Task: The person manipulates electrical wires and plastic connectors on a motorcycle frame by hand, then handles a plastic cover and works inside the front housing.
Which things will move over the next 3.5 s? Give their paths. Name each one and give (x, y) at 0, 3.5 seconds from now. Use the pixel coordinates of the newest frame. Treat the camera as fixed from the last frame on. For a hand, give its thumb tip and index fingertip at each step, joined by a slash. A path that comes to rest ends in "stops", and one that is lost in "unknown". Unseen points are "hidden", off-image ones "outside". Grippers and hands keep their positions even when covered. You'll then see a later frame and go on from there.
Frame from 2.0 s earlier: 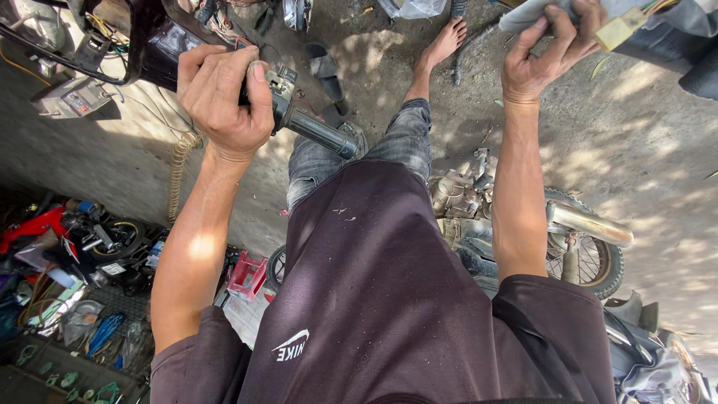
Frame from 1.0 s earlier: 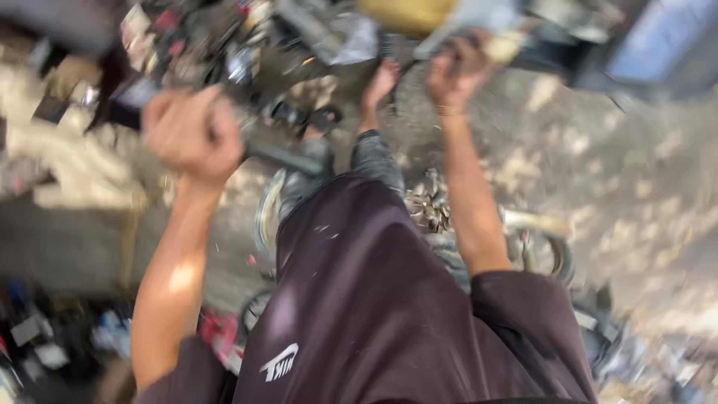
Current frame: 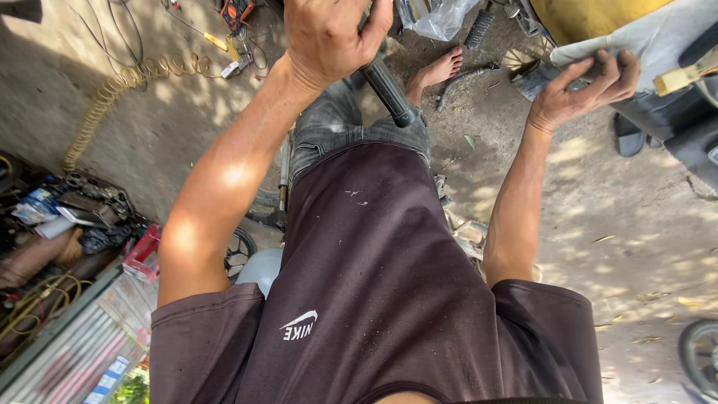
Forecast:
black motorcycle handlebar with headlight housing: (365, 62) outside
left hand: outside/(354, 24) outside
right hand: (595, 60)/(598, 53) outside

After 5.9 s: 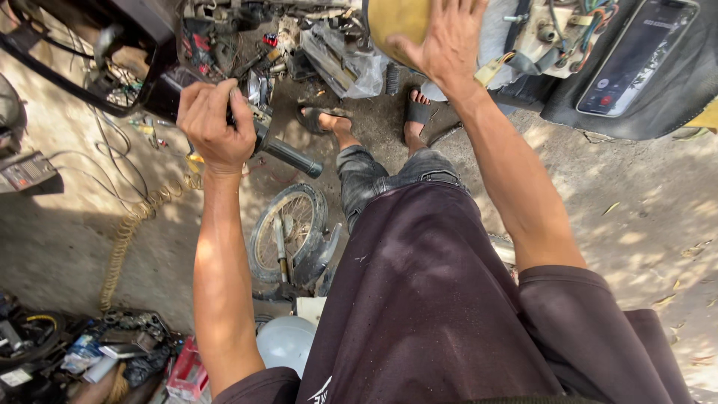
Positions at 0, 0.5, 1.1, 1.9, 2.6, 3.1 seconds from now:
black motorcycle handlebar with headlight housing: (95, 45) (126, 23) (91, 13) (107, 49) (104, 38) (98, 43)
left hand: (234, 90)/(238, 83) (231, 95)/(237, 88) (227, 89)/(233, 82) (236, 81)/(232, 74) (240, 88)/(219, 78) (226, 119)/(219, 103)
right hand: (384, 37)/outside (447, 35)/outside (394, 65)/outside (392, 71)/outside (390, 75)/outside (393, 78)/outside

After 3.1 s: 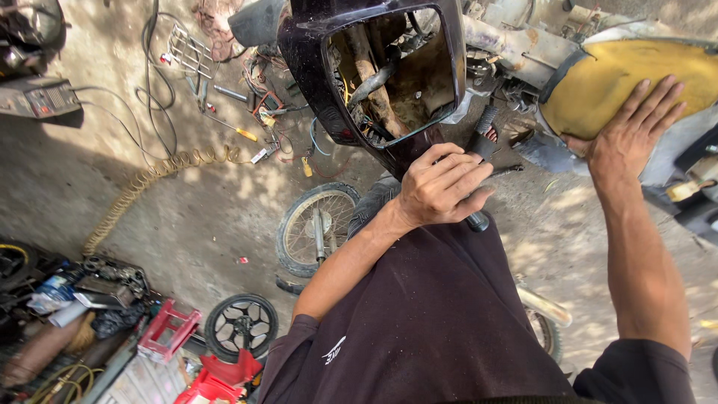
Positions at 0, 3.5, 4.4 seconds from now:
black motorcycle handlebar with headlight housing: (379, 73) (345, 43) (318, 75)
left hand: (494, 185)/(490, 168) (328, 89)/(326, 75) (288, 107)/(289, 94)

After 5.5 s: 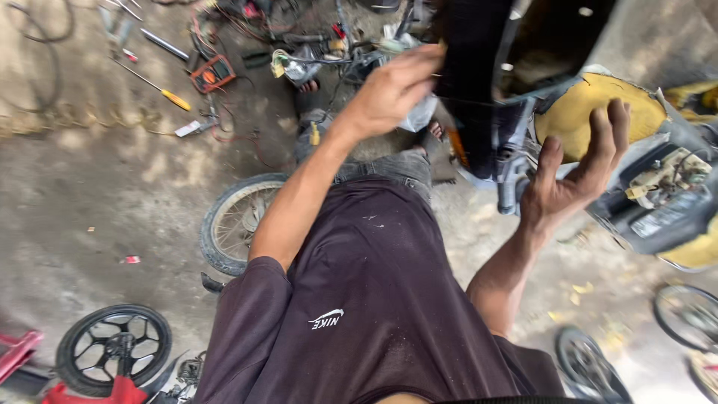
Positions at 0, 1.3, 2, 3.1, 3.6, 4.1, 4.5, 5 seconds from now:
black motorcycle handlebar with headlight housing: (516, 50) (519, 74) (453, 32) (496, 87) (510, 72) stops
wiring harness with plastic connectors: (331, 58) (331, 58) hidden (388, 50) (363, 64) (351, 46) (339, 29) (352, 58)
left hand: (427, 80)/(443, 61) (477, 65)/(475, 68) (409, 40)/(411, 45) (405, 30)/(420, 21) (334, 88)/(336, 81) (291, 71)/(302, 56) (212, 26)/(237, 31) (217, 114)/(205, 100)
right hand: (562, 139)/(600, 115) (504, 78)/(505, 63) (531, 55)/(545, 46) (540, 86)/(548, 89) (370, 98)/(385, 94) (385, 44)/(383, 42) (390, 28)/(381, 18) (365, 67)/(360, 60)

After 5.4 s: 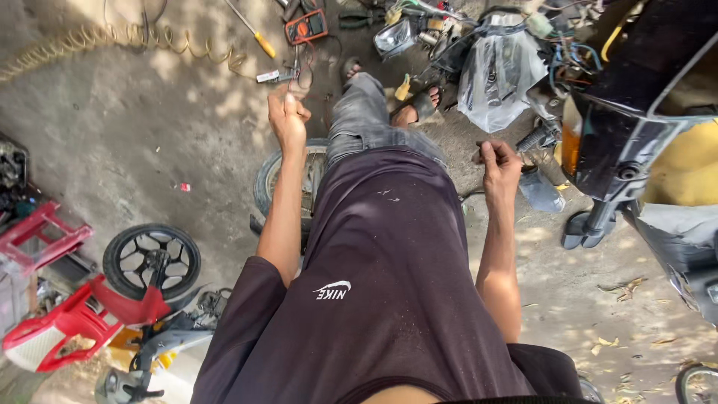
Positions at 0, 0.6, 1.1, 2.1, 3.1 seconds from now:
left hand: (287, 94)/(290, 90) outside outside outside outside
right hand: (483, 139)/(477, 144) (388, 28)/outside outside outside outside

